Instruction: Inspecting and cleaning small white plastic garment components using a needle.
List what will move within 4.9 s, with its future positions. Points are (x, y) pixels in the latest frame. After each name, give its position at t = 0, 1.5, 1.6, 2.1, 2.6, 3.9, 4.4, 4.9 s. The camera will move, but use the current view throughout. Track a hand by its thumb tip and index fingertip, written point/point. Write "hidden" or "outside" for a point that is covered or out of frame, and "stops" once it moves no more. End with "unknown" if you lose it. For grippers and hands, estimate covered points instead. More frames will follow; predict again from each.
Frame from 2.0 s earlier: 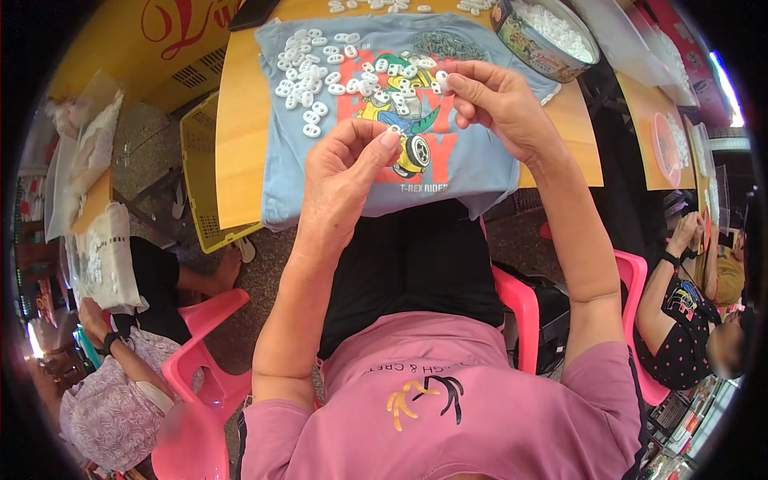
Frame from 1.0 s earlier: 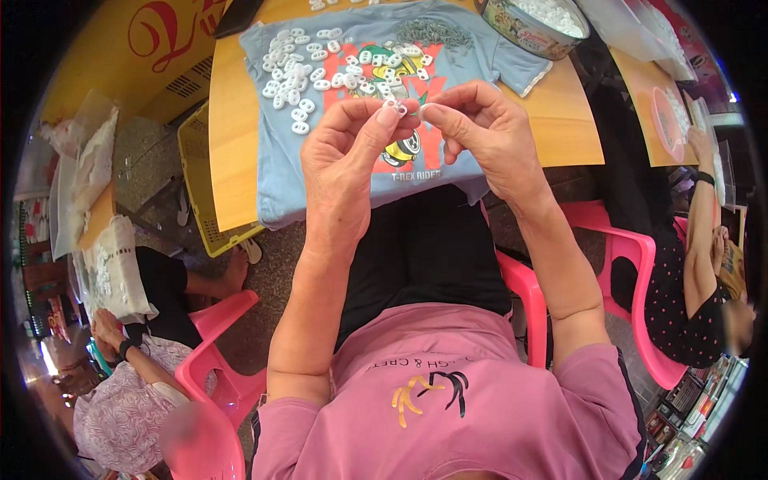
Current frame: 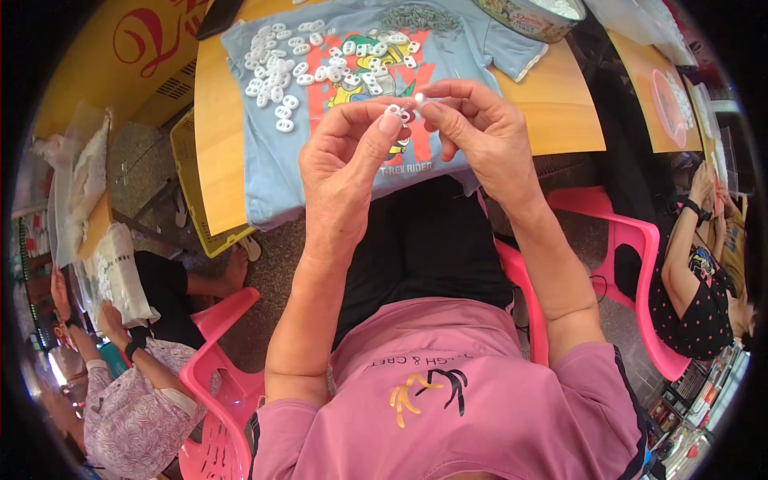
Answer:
white plastic cord-lock insert: (397, 113) (393, 110) (397, 114) (410, 120) (406, 118) (402, 121) (402, 129) hidden
white oval cord-lock shell: (419, 100) (420, 96) (429, 97) (429, 106) (423, 104) (409, 117) (413, 127) (400, 159)
left hand: (393, 116)/(396, 112) (390, 116)/(393, 110) (395, 118)/(395, 113) (410, 127)/(410, 118) (409, 123)/(403, 123) (406, 126)/(403, 126) (392, 131)/(416, 107) (410, 177)/(446, 146)
right hand: (432, 108)/(425, 94) (430, 103)/(416, 88) (436, 100)/(424, 88) (444, 106)/(429, 90) (435, 107)/(424, 93) (418, 124)/(410, 108) (432, 127)/(425, 73) (421, 160)/(426, 79)

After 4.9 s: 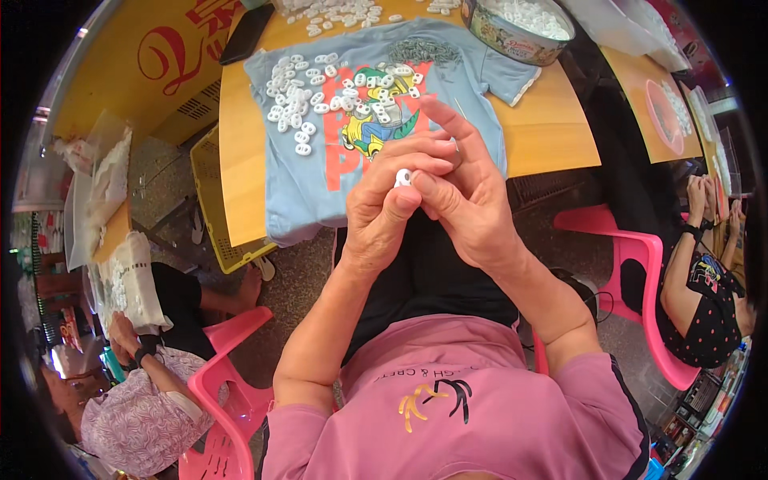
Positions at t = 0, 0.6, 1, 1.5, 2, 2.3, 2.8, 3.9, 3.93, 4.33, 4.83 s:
white oval cord-lock shell: (403, 179) (193, 139) hidden hidden hidden hidden hidden hidden hidden hidden hidden
white plastic cord-lock insert: hidden hidden hidden (398, 106) (407, 130) (412, 137) (398, 139) (390, 126) stops
small metal spring: hidden hidden hidden hidden hidden hidden hidden (433, 74) (428, 78) (403, 120) (400, 121)
left hand: (410, 192)/(443, 166) (204, 135)/(200, 119) (196, 165)/(180, 153) (391, 130)/(386, 121) (405, 137)/(399, 132) (409, 145)/(406, 137) (393, 141)/(392, 135) (381, 127)/(391, 128) (381, 127)/(392, 128) (384, 129)/(391, 127) (388, 133)/(391, 128)
right hand: (420, 179)/(425, 108) (448, 99)/(443, 91) (417, 87)/(426, 81) (413, 97)/(403, 94) (419, 134)/(416, 127) (423, 142)/(419, 140) (458, 80)/(459, 74) (442, 81)/(437, 73) (438, 85)/(431, 77) (412, 117)/(401, 117) (411, 115)/(401, 116)

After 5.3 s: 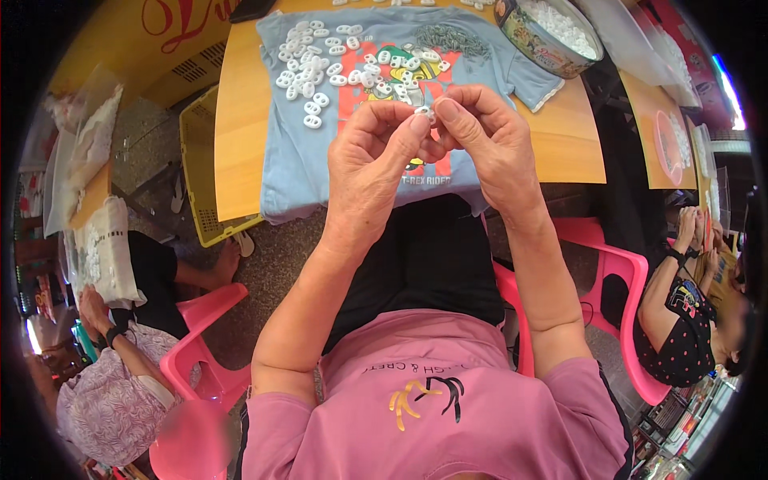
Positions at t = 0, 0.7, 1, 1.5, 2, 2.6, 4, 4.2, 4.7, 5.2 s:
white plastic cord-lock insert: (425, 114) (418, 112) (419, 113) (420, 114) (423, 118) (409, 114) (419, 120) (401, 102) (382, 100) (404, 106)
small metal spring: (433, 107) (428, 109) (431, 108) (429, 110) (431, 114) (417, 109) (425, 116) hidden hidden hidden
white oval cord-lock shell: (444, 66) (444, 66) (444, 66) (444, 66) (444, 66) (444, 66) (444, 66) (427, 56) (414, 68) (425, 92)
right hand: (445, 107)/(435, 103) (445, 104)/(432, 105) (448, 105)/(433, 105) (444, 109)/(433, 108) (441, 116)/(434, 111) (432, 108)/(422, 107) (433, 117)/(434, 116) (441, 65)/(434, 59) (420, 70)/(418, 57) (441, 96)/(427, 86)

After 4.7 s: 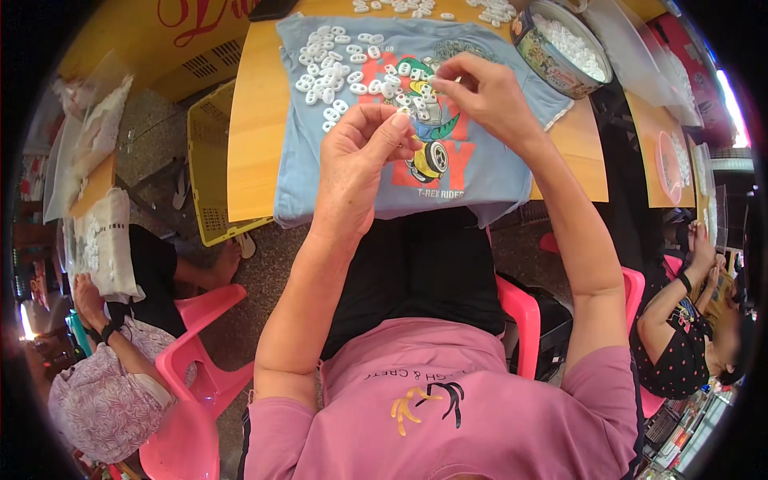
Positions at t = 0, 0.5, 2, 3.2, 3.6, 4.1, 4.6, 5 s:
white plastic cord-lock insert: (404, 112) (427, 119) (434, 129) (431, 129) (426, 127) stops
white oval cord-lock shell: (432, 80) (447, 107) (457, 120) (448, 124) (450, 118) (447, 120) (449, 116) (442, 121)
left hand: (405, 116)/(407, 119) (427, 120)/(430, 119) (432, 131)/(431, 127) (430, 132)/(427, 133) (426, 129)/(423, 131) stops
right hand: (439, 83)/(438, 70) (462, 111)/(447, 100) (477, 118)/(454, 106) (463, 126)/(451, 110) stops

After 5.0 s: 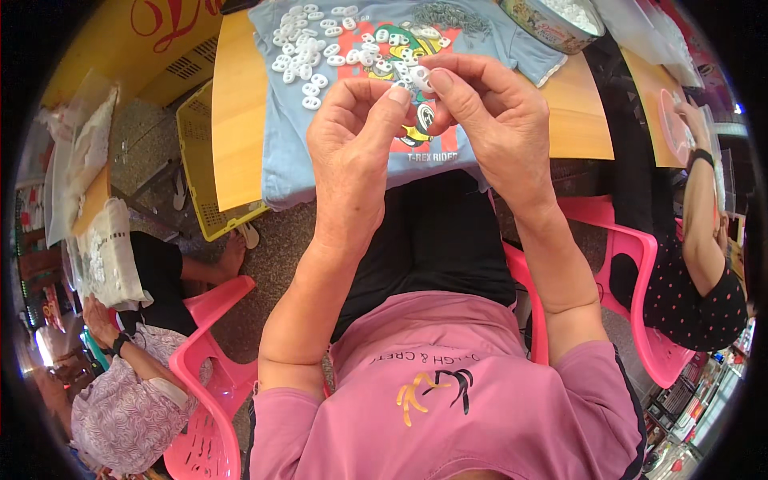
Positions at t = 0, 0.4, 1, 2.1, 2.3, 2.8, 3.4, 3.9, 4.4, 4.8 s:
white plastic cord-lock insert: (401, 86) (402, 87) (405, 84) (409, 87) (413, 87) (409, 87) (412, 85) (412, 88) (412, 88) (427, 84)
white oval cord-lock shell: (421, 78) (423, 72) (429, 71) (430, 78) (429, 79) (428, 80) (435, 74) (431, 78) (464, 52) hidden
left hand: (401, 91)/(398, 91) (401, 89)/(398, 92) (405, 90)/(399, 93) (409, 91)/(406, 92) (413, 92)/(409, 94) (409, 90)/(408, 93) (409, 89)/(408, 91) (410, 91)/(409, 93) (411, 93)/(409, 96) (421, 90)/(419, 89)

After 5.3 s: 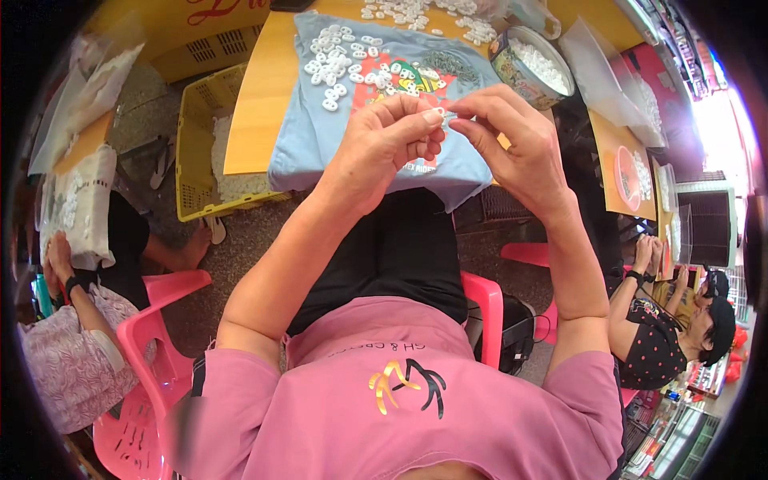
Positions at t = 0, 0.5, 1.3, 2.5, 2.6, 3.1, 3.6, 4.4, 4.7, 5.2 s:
white plastic cord-lock insert: (439, 113) (453, 130) (453, 145) (393, 89) (398, 93) (426, 108) (433, 113) stops
white oval cord-lock shell: hidden hidden (437, 117) hidden hidden (453, 99) (453, 110) (453, 110) (448, 112) (437, 111)
left hand: (433, 109)/(435, 118) (452, 130)/(447, 137) (455, 146)/(450, 150) (393, 92)/(388, 93) (398, 96)/(394, 96) (424, 110)/(419, 112) (432, 113)/(427, 115) (435, 115)/(428, 115) (437, 116)/(430, 118) (438, 119)/(430, 121)
right hand: (462, 124)/(462, 104) (472, 132)/(481, 125) (470, 143)/(481, 141) (433, 113)/(436, 105) (430, 116)/(432, 107) (467, 102)/(453, 87) (468, 113)/(453, 98) (466, 114)/(457, 99) (460, 118)/(454, 103) (450, 120)/(448, 107)

